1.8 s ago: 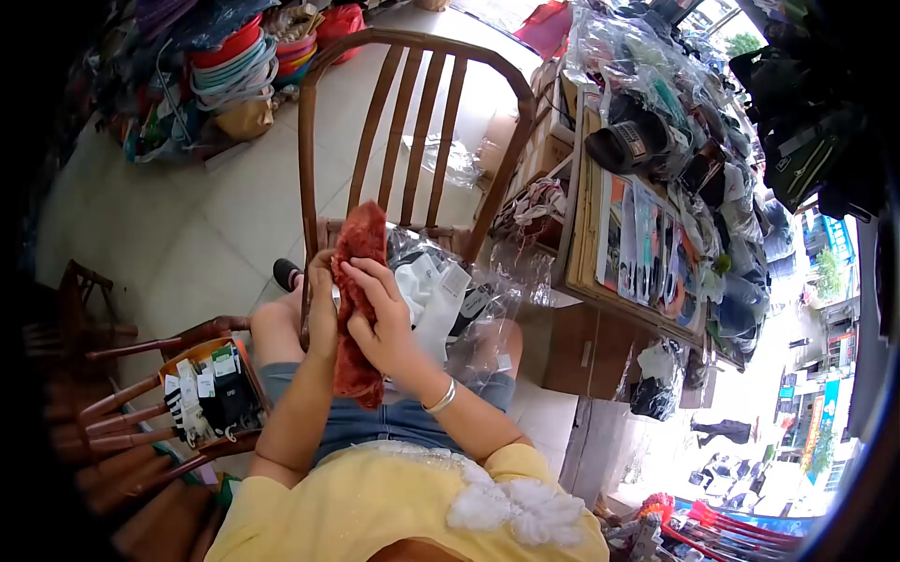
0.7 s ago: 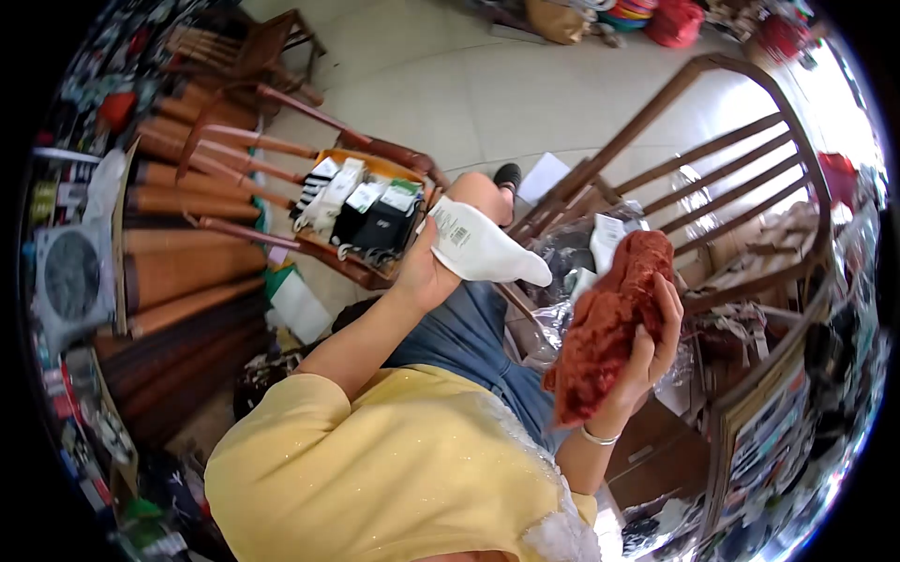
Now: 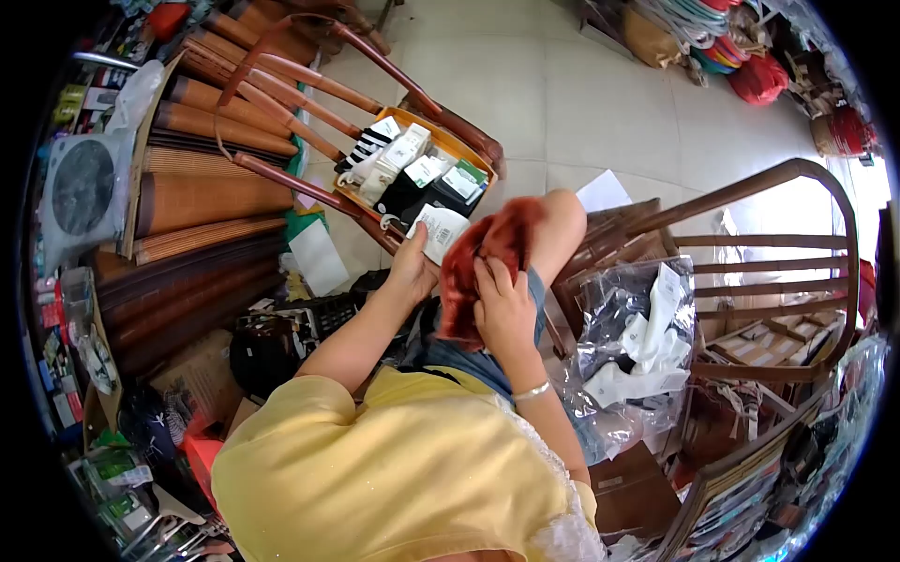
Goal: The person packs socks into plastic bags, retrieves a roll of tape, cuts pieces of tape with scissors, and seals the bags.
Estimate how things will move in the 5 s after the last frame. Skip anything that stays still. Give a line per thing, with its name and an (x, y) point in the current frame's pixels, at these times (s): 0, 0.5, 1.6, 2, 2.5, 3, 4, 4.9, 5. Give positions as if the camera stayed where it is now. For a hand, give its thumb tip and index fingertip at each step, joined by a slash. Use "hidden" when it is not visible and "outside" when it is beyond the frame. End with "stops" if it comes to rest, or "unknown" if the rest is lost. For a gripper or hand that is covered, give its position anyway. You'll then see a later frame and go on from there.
rust-red plush cloth: (485, 264) (554, 328) (599, 476) (611, 464) (716, 417) (718, 394) (704, 417) (685, 359) (642, 374)
white sock pair with label: (443, 236) (402, 164) (416, 187) stops
white sock pair with label: (661, 306) (661, 306) (673, 326) (660, 320) hidden hidden (740, 398) (743, 354) (713, 348)
left hand: (421, 221)/(442, 215) (362, 154)/(383, 143) (667, 306)/(675, 286) (665, 289)/(671, 249) (715, 385)/(725, 372) (723, 378)/(736, 373) (721, 400)/(746, 361) (750, 281)/(766, 290) (723, 230)/(750, 248)
right hand: (495, 300)/(490, 263) (574, 359)/(574, 325) (609, 481)/(630, 474) (605, 474)/(633, 473) (720, 424)/(729, 411) (727, 394)/(750, 389) (716, 408)/(746, 379) (670, 371)/(701, 328) (634, 375)/(655, 338)

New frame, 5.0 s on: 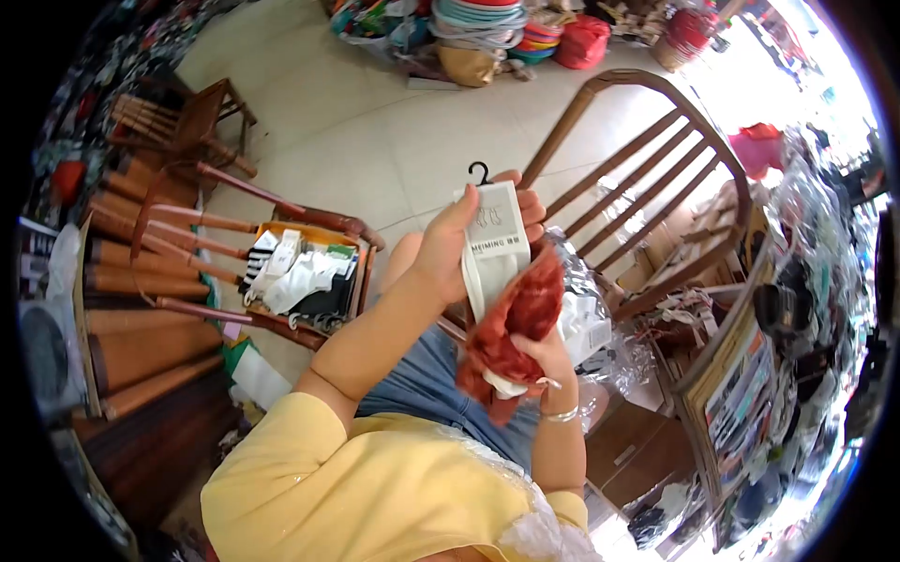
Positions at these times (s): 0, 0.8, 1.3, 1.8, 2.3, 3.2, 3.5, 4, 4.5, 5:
rust-red plush cloth: (515, 334) (496, 272) (429, 340) (466, 329) (441, 301) (458, 341) (455, 342) (457, 343) (444, 349) (567, 414)
white sock pair with label: (498, 267) (409, 323) (340, 314) (356, 264) (400, 360) (279, 241) (275, 245) (284, 268) (295, 279) (295, 279)
left hand: (464, 179)/(512, 175) (336, 293)/(358, 276) (285, 305)/(299, 290) (359, 319)/(370, 300) (363, 394)/(378, 385) (248, 263)/(248, 252) (242, 249)/(247, 247) (239, 279)/(244, 279) (330, 256)/(326, 243) (554, 356)/(550, 342)
right hand: (504, 338)/(512, 301) (461, 309)/(493, 270) (443, 350)/(430, 323) (478, 336)/(478, 312) (450, 315)/(444, 293) (474, 366)/(470, 344) (471, 367)/(467, 346) (471, 368)/(467, 346) (465, 382)/(461, 360) (567, 439)/(578, 422)

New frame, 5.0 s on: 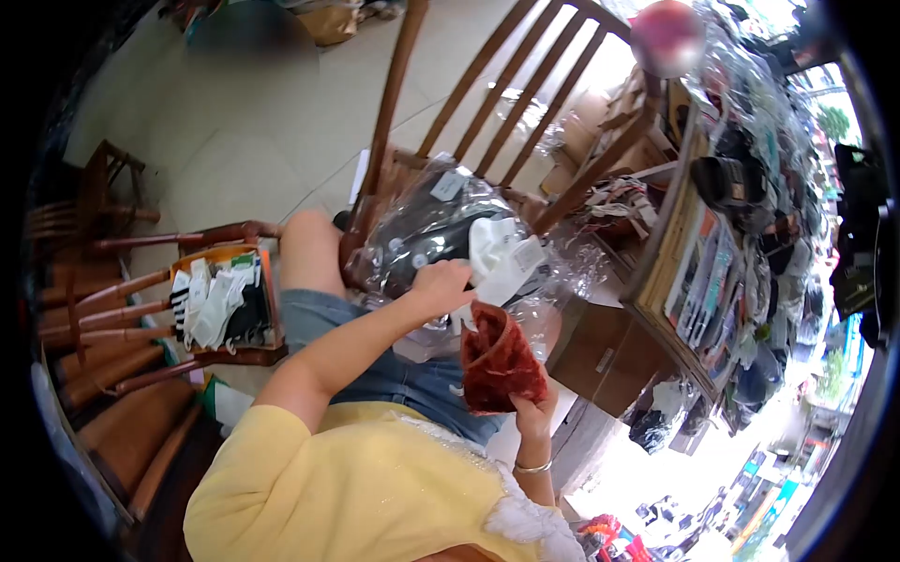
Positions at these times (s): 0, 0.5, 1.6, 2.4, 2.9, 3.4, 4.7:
rust-red plush cloth: (498, 361) (484, 312) (287, 301) (346, 264) (310, 296) (325, 279) (344, 285)
white sock pair with label: (499, 281) (424, 296) (305, 365) (266, 296) (296, 257) (293, 279) (262, 286)
left hand: (472, 296)/(464, 281) (411, 280)/(416, 279) (284, 367)/(289, 361) (241, 286)/(236, 270) (314, 332)/(310, 311) (306, 334)/(303, 322) (226, 300)/(220, 262)
right hand: (507, 390)/(513, 367) (481, 354)/(489, 326) (306, 314)/(284, 297) (357, 281)/(349, 250) (318, 335)/(299, 303) (338, 318)/(333, 291) (348, 312)/(353, 284)

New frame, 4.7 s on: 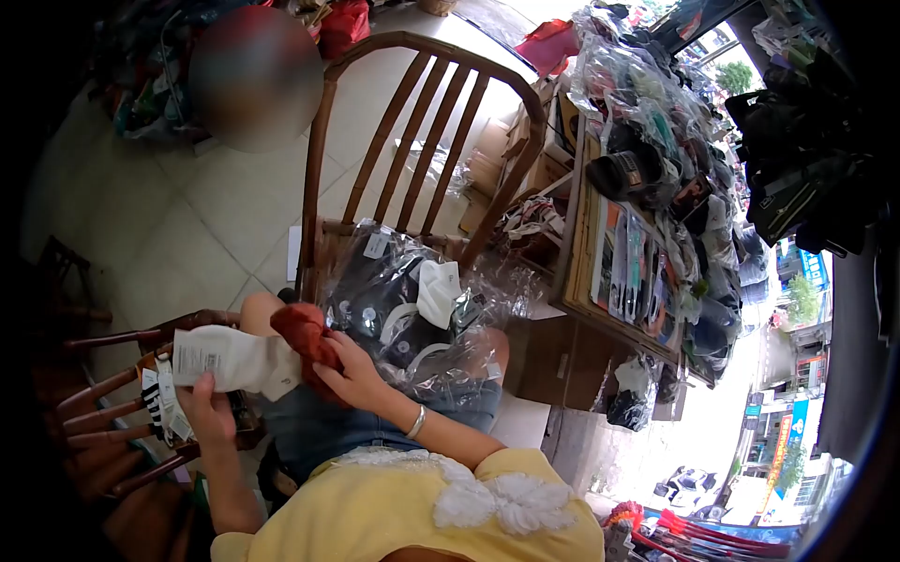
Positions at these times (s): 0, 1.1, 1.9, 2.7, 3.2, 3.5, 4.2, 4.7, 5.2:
rust-red plush cloth: (309, 344) (311, 353) (287, 337) (301, 351) (318, 362) (317, 363) (461, 366) (451, 322) (398, 324)
white sock pair with label: (236, 361) (210, 375) (271, 397) (183, 402) (146, 386) (184, 393) stops
white sock pair with label: (437, 292) (437, 292) (437, 292) (437, 292) (437, 292) (437, 292) (439, 286) (413, 296) (368, 346)
left hand: (210, 376)/(196, 343) (176, 391)/(178, 375) (260, 431)/(254, 430) (154, 428)/(156, 414) (134, 424)/(134, 427) (182, 447)/(173, 442) (431, 299)/(417, 276) (415, 302)/(411, 280) (357, 330)/(363, 295)
right hand: (318, 367)/(317, 343) (332, 377)/(320, 357) (307, 361)/(293, 344) (323, 372)/(310, 356) (339, 380)/(325, 361) (339, 381)/(323, 361) (479, 392)/(470, 358) (444, 360)/(455, 327) (392, 336)/(395, 313)

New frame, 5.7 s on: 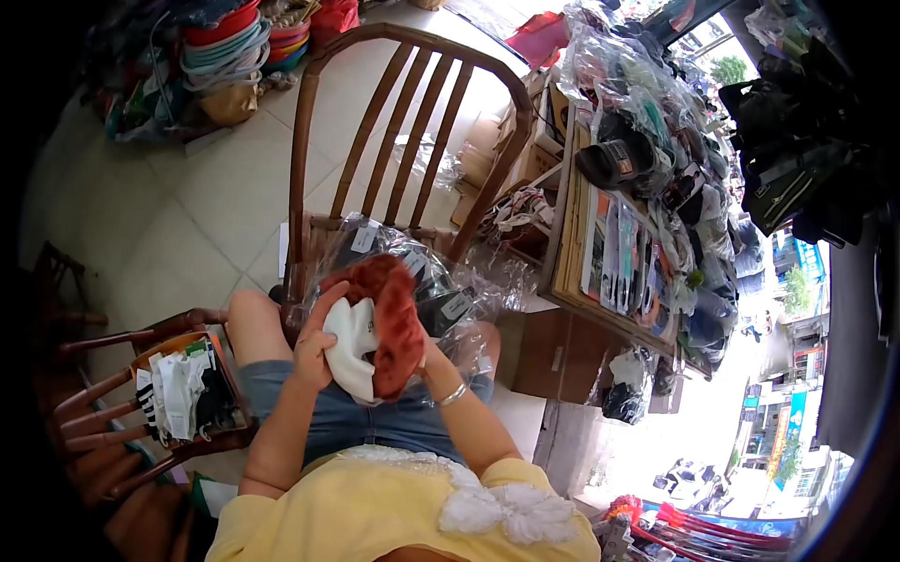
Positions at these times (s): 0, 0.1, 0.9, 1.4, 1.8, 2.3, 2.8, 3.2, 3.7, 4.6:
rust-red plush cloth: (390, 316) (390, 328) (388, 323) (384, 297) (394, 278) (443, 314) (425, 333) (396, 344) (405, 334) (407, 338)
white sock pair with label: (350, 348) (348, 351) (338, 318) (340, 297) (342, 280) (313, 298) (296, 335) (297, 330) stops
left hand: (330, 342)/(344, 286) (333, 339)/(344, 284) (374, 352)/(365, 306) (346, 304)/(375, 288) (331, 277)/(364, 264) (276, 290)/(298, 268) (264, 326)/(273, 313) (263, 325)/(266, 312) (320, 360)/(335, 329) (310, 348)/(314, 342)
right hand: (370, 323)/(366, 290) (384, 318)/(377, 287) (402, 328)/(389, 302) (373, 322)/(388, 283) (384, 308)/(395, 278) (441, 308)/(449, 292) (403, 345)/(392, 321) (382, 351)/(370, 336) (401, 346)/(396, 327) (408, 347)/(407, 327)

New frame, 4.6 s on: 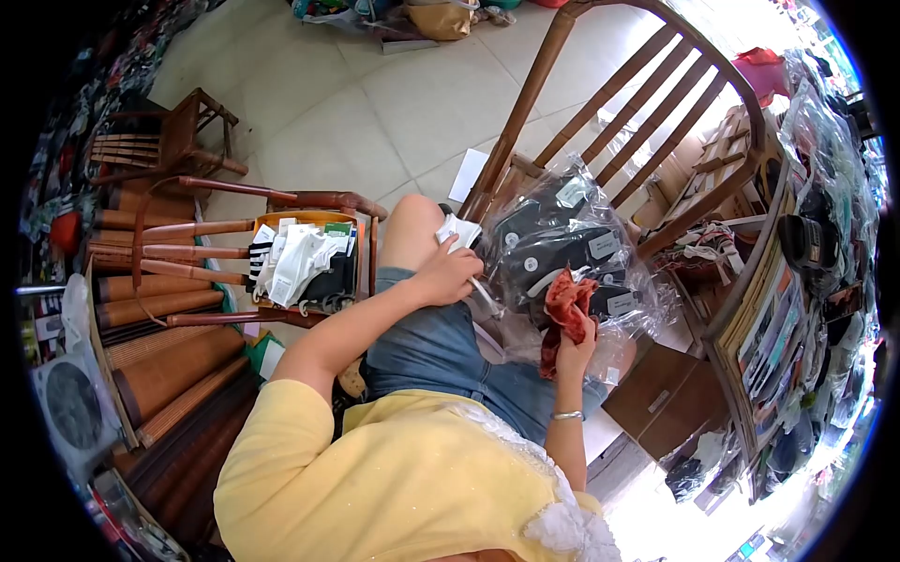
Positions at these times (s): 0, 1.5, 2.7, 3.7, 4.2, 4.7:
rust-red plush cloth: (565, 316) (561, 257) stops
white sock pair with label: (300, 263) (300, 263) (289, 261) (398, 215) (466, 260) (536, 287)
white sock pair with label: (464, 253) (436, 292) (502, 277) (560, 215) (465, 255) (512, 295)
left hand: (467, 281)/(475, 277) (435, 260)/(455, 264) (275, 289)/(275, 294) (345, 226)/(344, 187) (443, 266)/(456, 208) (300, 277)/(294, 281)
right hand: (563, 326)/(574, 307) (469, 293)/(468, 254) (533, 286)/(539, 257) (559, 238)/(567, 231) (456, 289)/(477, 263) (545, 285)/(567, 256)

